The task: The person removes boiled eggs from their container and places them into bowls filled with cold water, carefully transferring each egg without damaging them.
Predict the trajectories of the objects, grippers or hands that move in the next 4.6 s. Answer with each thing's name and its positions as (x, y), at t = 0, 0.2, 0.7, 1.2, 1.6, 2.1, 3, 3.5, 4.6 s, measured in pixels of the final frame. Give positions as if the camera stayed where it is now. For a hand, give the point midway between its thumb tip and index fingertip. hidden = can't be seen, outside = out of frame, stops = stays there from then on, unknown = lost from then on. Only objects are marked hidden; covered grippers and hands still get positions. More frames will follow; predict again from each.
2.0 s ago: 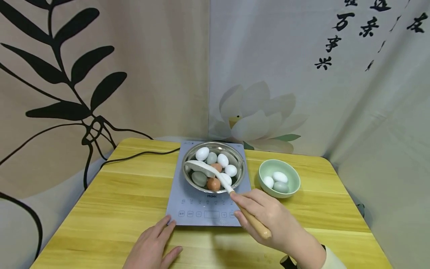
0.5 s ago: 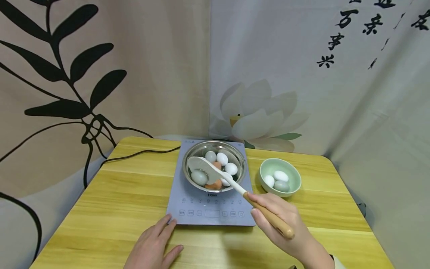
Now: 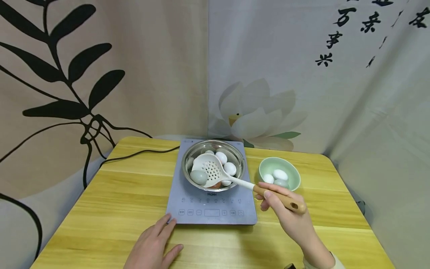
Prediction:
white slotted spoon with wooden handle: (243, 184) (244, 184) (244, 186) (268, 178) (310, 186) (314, 192) (308, 187) (307, 182) (246, 190)
grey-green egg: (199, 176) (199, 173) (199, 172) (222, 159) (267, 158) (277, 166) (268, 172) stops
right hand: (258, 189) (259, 185) (260, 185) (289, 183) (330, 193) (331, 197) (314, 195) (306, 198) (254, 209)

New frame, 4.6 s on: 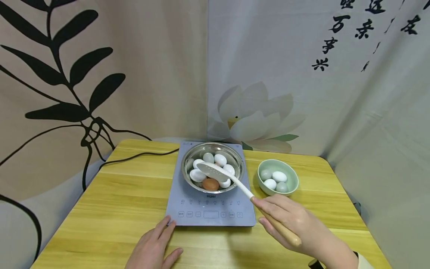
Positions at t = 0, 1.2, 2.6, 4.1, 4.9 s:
white slotted spoon with wooden handle: (245, 191) (251, 181) (250, 176) (246, 180) (294, 178)
brown egg: (210, 185) (210, 185) (206, 182) (201, 173) (247, 155)
right hand: (253, 210) (263, 197) (270, 182) (263, 178) (311, 180)

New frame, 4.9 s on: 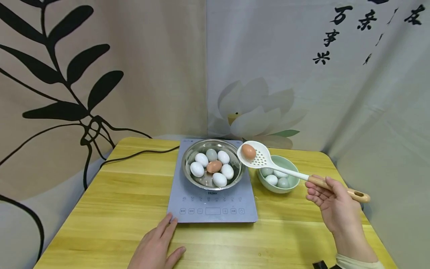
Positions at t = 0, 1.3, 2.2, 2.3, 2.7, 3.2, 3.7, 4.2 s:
white slotted spoon with wooden handle: (296, 174) (308, 188) (301, 188) (301, 188) (298, 189) (308, 184) (273, 172) (234, 175)
brown egg: (248, 152) (267, 169) (267, 170) (266, 170) (267, 171) stops
right hand: (313, 176) (320, 190) (306, 198) (305, 198) (301, 201) (311, 198) (283, 187) (237, 187)

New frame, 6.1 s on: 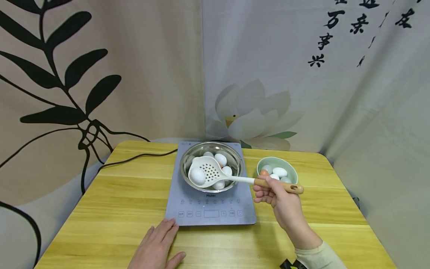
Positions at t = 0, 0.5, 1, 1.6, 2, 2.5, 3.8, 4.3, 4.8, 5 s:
white slotted spoon with wooden handle: (242, 179) (249, 176) (290, 174) (321, 188) (316, 185) (313, 182) (251, 185) (246, 185) (243, 184) (243, 181)
white egg: (198, 176) (205, 170) (242, 158) (279, 168) (276, 168) (273, 169) stops
white egg: (218, 184) (218, 184) (218, 184) (218, 184) (218, 184) (218, 184) (218, 184) (214, 182) (206, 182) (203, 182)
right hand: (257, 177) (266, 173) (309, 175) (337, 188) (330, 185) (321, 186) (260, 204) (255, 202) (253, 197) (254, 190)

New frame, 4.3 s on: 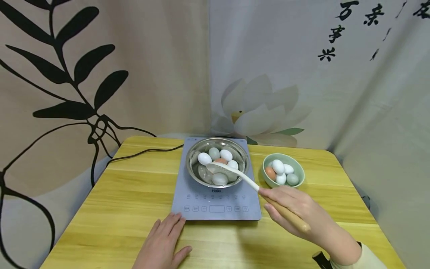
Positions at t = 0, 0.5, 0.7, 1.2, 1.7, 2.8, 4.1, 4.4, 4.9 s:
white slotted spoon with wooden handle: (251, 182) (248, 181) (249, 178) (247, 177) (247, 179) (276, 167) (330, 186) (328, 185) (326, 181)
white egg: (220, 179) (211, 178) (208, 178) (203, 174) (203, 175) (232, 150) (292, 160) (290, 161) (283, 160)
right hand: (260, 200) (258, 195) (259, 187) (261, 179) (266, 183) (305, 173) (353, 194) (346, 195) (334, 197)

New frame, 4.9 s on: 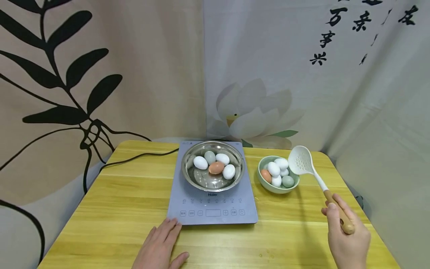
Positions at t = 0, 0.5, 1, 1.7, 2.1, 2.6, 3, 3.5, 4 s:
white slotted spoon with wooden handle: (320, 182) (327, 178) (279, 168) (227, 173) (228, 180) (237, 191) (236, 187) (240, 183) (260, 180)
white egg: (200, 162) (200, 162) (200, 162) (200, 162) (197, 172) (200, 179) (196, 173) (201, 164) (221, 157)
right hand: (328, 198) (329, 201) (298, 193) (233, 194) (236, 205) (250, 214) (257, 197) (266, 190) (287, 189)

